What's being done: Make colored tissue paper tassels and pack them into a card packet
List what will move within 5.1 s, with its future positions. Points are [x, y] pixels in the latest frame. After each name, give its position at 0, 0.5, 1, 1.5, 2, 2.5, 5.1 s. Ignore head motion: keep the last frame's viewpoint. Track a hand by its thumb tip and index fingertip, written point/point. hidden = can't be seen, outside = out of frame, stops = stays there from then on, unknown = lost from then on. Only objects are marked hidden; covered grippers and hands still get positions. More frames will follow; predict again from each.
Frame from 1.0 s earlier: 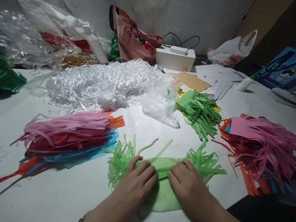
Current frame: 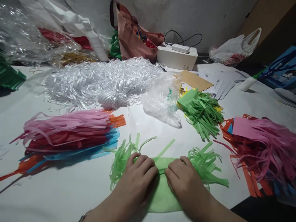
light green fringed tissue sheet: [162, 171] [164, 173] [168, 170] [165, 169] [252, 154] [288, 211] [198, 143]
left hand: [151, 178]/[158, 177] [153, 172]/[155, 179] [153, 168]/[157, 174] [162, 175]/[161, 180] [154, 179]/[163, 160] [170, 196]/[181, 186] [172, 97]/[168, 100]
right hand: [170, 171]/[168, 182] [181, 171]/[174, 176] [182, 164]/[177, 171] [171, 167]/[169, 175] [263, 136]/[258, 135] outside/[270, 195] [200, 144]/[191, 148]

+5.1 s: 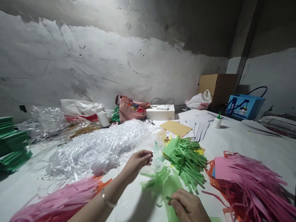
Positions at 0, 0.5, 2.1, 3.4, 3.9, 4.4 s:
light green fringed tissue sheet: [170, 199] [165, 209] [167, 216] [61, 184] [78, 178] [78, 178]
light green fringed tissue sheet: [172, 187] [172, 187] [172, 187] [179, 211] outside outside
left hand: [154, 153]/[153, 155] [164, 205]/[162, 209] [166, 213]/outside [86, 217]/[92, 193] outside/[181, 206] outside
right hand: [172, 200]/[171, 208] [171, 212]/[166, 216] [172, 215]/outside outside/[179, 218] outside outside

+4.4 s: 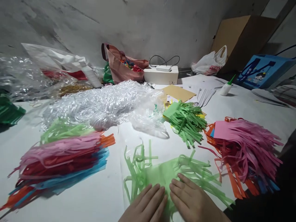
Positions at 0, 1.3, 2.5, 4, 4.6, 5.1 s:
light green fringed tissue sheet: [164, 180] [157, 174] [163, 183] [162, 185] [166, 189] [169, 185]
left hand: [160, 210]/[166, 197] [145, 176]/[146, 183] [149, 184]/[152, 193] [159, 204]/[168, 198] [152, 197]/[158, 198] [152, 184]/[153, 194]
right hand: [181, 196]/[170, 196] [168, 181]/[162, 178] [181, 175]/[180, 184] [177, 193]/[171, 198] [185, 188]/[178, 191] [184, 177]/[180, 181]

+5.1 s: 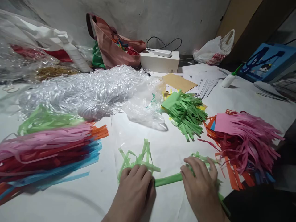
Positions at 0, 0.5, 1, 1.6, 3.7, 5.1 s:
light green fringed tissue sheet: [167, 180] [163, 185] [168, 184] [165, 183] [175, 142] [169, 170]
left hand: [149, 178]/[150, 188] [157, 185]/[161, 191] [151, 184]/[154, 192] [157, 184]/[160, 192] [153, 103]/[151, 99] [167, 177]/[169, 176]
right hand: [183, 172]/[179, 175] [169, 186]/[168, 194] [184, 177]/[181, 182] [174, 182]/[169, 188] [181, 142]/[178, 148] [176, 174]/[176, 186]

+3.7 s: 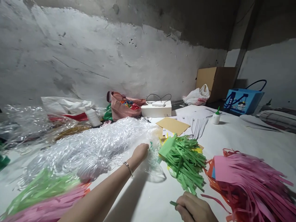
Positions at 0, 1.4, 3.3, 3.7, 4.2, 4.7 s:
light green fringed tissue sheet: [176, 204] outside [61, 193] stops
stack of green fringed tissue: [183, 158] [183, 158] [183, 158] [184, 156] [191, 166] [234, 175]
left hand: [152, 150]/[151, 146] outside outside [161, 161]/[164, 158] [188, 163]/[193, 163] [165, 153]/[165, 153]
right hand: [179, 206]/[179, 214] outside unknown

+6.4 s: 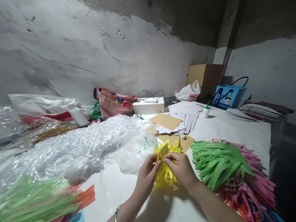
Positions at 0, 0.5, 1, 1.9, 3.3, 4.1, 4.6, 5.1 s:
stack of yellow fringed tissue: [166, 163] [166, 164] [165, 164] [166, 166] [167, 168] [173, 174] [169, 153] [173, 148]
yellow fringed tissue sheet: hidden hidden hidden hidden hidden [182, 156] [262, 140] outside
left hand: [162, 161]/[162, 156] [160, 161]/[160, 157] [155, 163]/[155, 161] [159, 163]/[161, 164] [159, 165]/[162, 168] [157, 166]/[162, 163] [151, 131]/[151, 131] [165, 130]/[161, 126]
right hand: [164, 159]/[162, 162] [165, 158]/[164, 161] [165, 168]/[161, 166] [164, 167]/[167, 169] [173, 157]/[165, 152] [189, 139]/[183, 135] outside/[289, 118] outside

